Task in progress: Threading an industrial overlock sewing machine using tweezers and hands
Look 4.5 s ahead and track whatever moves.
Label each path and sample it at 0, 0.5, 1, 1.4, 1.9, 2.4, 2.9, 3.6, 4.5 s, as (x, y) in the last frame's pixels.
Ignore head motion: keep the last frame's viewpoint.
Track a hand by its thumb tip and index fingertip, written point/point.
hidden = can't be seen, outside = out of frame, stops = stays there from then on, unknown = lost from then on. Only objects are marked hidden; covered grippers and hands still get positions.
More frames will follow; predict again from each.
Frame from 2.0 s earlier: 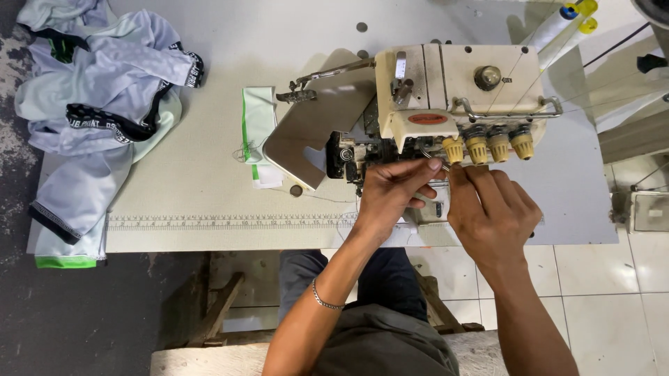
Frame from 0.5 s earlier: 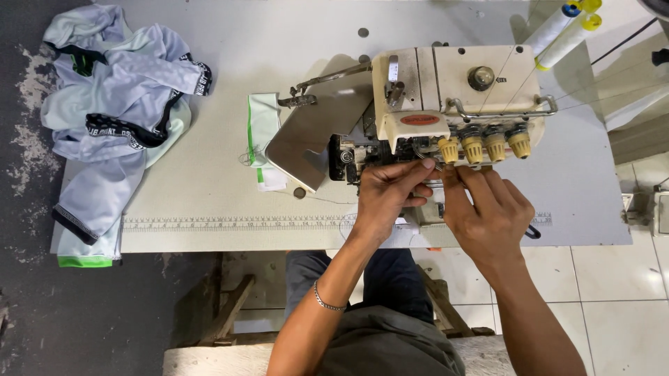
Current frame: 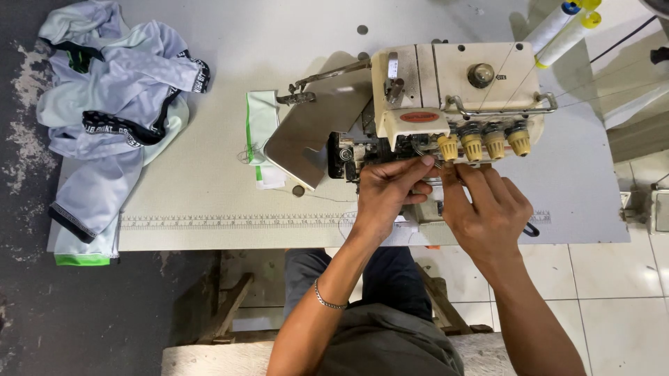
metal tweezers: (436, 160) (432, 161) (426, 159) (428, 160) (481, 196) (481, 217) (473, 220) (428, 200) (437, 202)
thin sewing thread: (425, 156) (422, 156) (400, 152) (403, 142) (370, 151) (365, 150) (320, 162) (352, 175) (404, 173)
left hand: (435, 161)/(430, 157) (431, 161)/(428, 157) (398, 153)/(397, 149) (404, 141)/(403, 138) (369, 154)/(379, 158) (352, 147)/(361, 155) (299, 152)/(307, 155) (352, 172)/(354, 169) (396, 169)/(404, 169)
right hand: (465, 165)/(453, 188) (458, 161)/(447, 185) (453, 163)/(443, 176) (450, 163)/(443, 172) (487, 204)/(499, 208) (481, 227)/(490, 225) (468, 224)/(477, 219) (426, 203)/(433, 199) (444, 209)/(452, 205)

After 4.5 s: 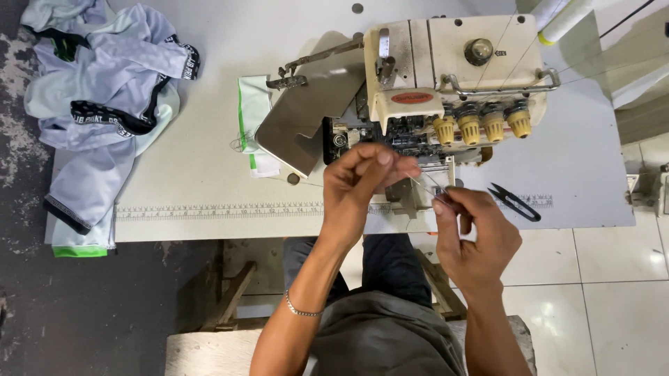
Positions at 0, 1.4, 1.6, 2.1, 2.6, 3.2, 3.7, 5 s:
metal tweezers: (433, 190) (429, 176) (436, 174) (443, 176) (436, 181) (433, 178) (424, 180) hidden
thin sewing thread: (397, 161) (400, 164) (398, 158) (397, 147) (398, 159) (404, 164) (401, 165) (410, 145)
left hand: (390, 156)/(398, 156) (394, 158)/(411, 162) (363, 149)/(372, 152) (386, 151)/(395, 142) (387, 154)/(399, 149) (396, 160)/(405, 155) (398, 158)/(400, 154) (414, 146)/(414, 142)
right hand: (440, 197)/(449, 193) (449, 184)/(451, 182) (464, 184)/(459, 185) (466, 189)/(468, 187) (453, 195)/(462, 188) (451, 186)/(451, 186) (439, 190)/(437, 190) (418, 162)/(413, 158)

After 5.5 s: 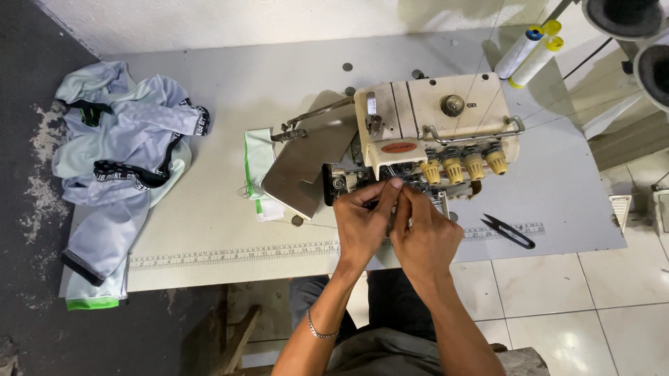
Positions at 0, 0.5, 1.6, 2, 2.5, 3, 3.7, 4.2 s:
metal tweezers: hidden hidden (382, 194) (380, 184) (384, 180) (378, 191) (384, 227) (391, 195)
thin sewing thread: (400, 181) (400, 179) (375, 185) (354, 240) (354, 240) (354, 240) (336, 189) (358, 238)
left hand: (401, 183)/(400, 181) (398, 181)/(398, 180) (375, 189)/(385, 184) (349, 182)/(333, 164) (347, 183)/(335, 163) (343, 184)/(335, 163) (324, 184)/(332, 183) (346, 240)/(353, 245)
right hand: (408, 192)/(403, 192) (409, 191)/(403, 191) (390, 205)/(386, 194) (385, 196)/(381, 191) (390, 188)/(387, 184) (383, 203)/(379, 200) (391, 241)/(384, 234) (365, 204)/(368, 197)

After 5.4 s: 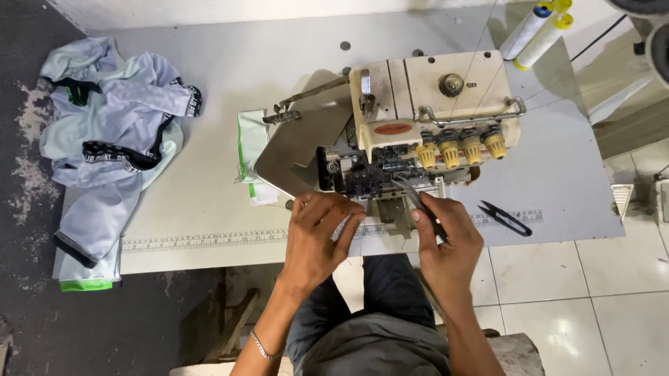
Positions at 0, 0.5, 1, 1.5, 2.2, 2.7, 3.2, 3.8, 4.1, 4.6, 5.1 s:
metal tweezers: (417, 202) (405, 174) (407, 172) (408, 167) (431, 196) (484, 146) (527, 105) (526, 101) (531, 107) (522, 103) (525, 101)
thin sewing thread: (365, 214) (380, 224) (381, 223) (380, 218) (374, 227) (375, 223) (375, 220) (366, 219) (352, 215) (348, 211) (343, 210)
left hand: (362, 213)/(362, 212) (377, 224)/(377, 224) (378, 220)/(377, 221) (378, 216)/(378, 216) (369, 226)/(370, 226) (368, 220)/(369, 219) (368, 217)/(376, 214) (359, 221)/(367, 223) (341, 213)/(346, 215) (338, 206)/(339, 209) (333, 203)/(336, 204)
right hand: (419, 207)/(420, 195) (422, 182)/(412, 181) (421, 181)/(411, 181) (419, 176)/(412, 175) (443, 211)/(439, 200) (480, 226)/(484, 216) (508, 116)/(512, 124) (510, 113)/(507, 118) (508, 123)/(514, 107) (509, 120)/(505, 115) (504, 135)/(507, 105)

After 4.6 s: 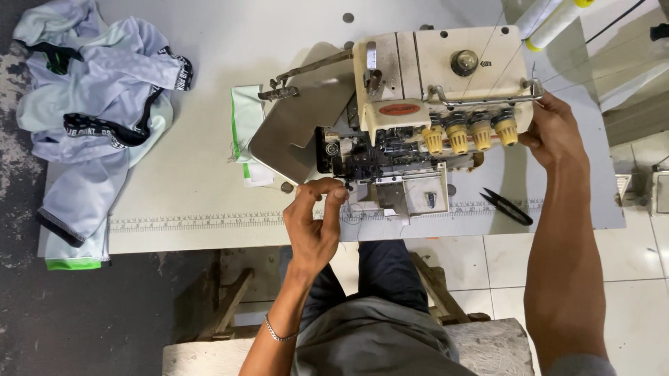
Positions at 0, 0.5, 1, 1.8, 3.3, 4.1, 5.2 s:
metal tweezers: (535, 86) (539, 83) (533, 84) hidden hidden (368, 238) (375, 225)
thin sewing thread: (348, 194) (342, 194) (343, 193) (356, 171) (354, 206) (362, 209) (371, 193)
left hand: (339, 190)/(340, 192) (333, 186)/(337, 188) (337, 187)/(338, 188) (350, 175)/(356, 151) (337, 200)/(358, 205) (359, 195)/(373, 188) (377, 169)/(383, 159)
right hand: (520, 103)/(516, 98) (513, 119)/(519, 87) (518, 103)/(519, 103) (532, 101)/(531, 104) (377, 179)/(370, 181) (353, 229)/(347, 235) (376, 212)/(364, 197)

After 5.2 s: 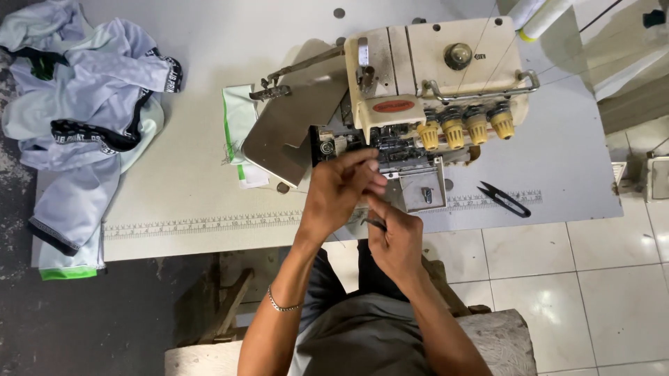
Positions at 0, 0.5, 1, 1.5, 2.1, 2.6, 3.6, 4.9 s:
metal tweezers: (374, 222) (462, 155) (544, 93) hidden hidden hidden hidden (420, 176)
thin sewing thread: (369, 190) (363, 186) (363, 180) (358, 188) (368, 189) (372, 194) (348, 204) (348, 199)
left hand: (374, 166)/(380, 156) (349, 181)/(369, 174) (354, 172)/(369, 166) (347, 183)/(365, 178) (361, 181)/(375, 183) (360, 190)/(376, 192) (339, 197)/(354, 201) (338, 185)/(349, 183)
right hand: (375, 209)/(362, 195) (552, 57)/(533, 74) (511, 98)/(520, 93) (515, 103)/(525, 106) (527, 104)/(526, 95) (523, 104)/(529, 105) (511, 94)/(510, 101) (428, 187)/(428, 177)

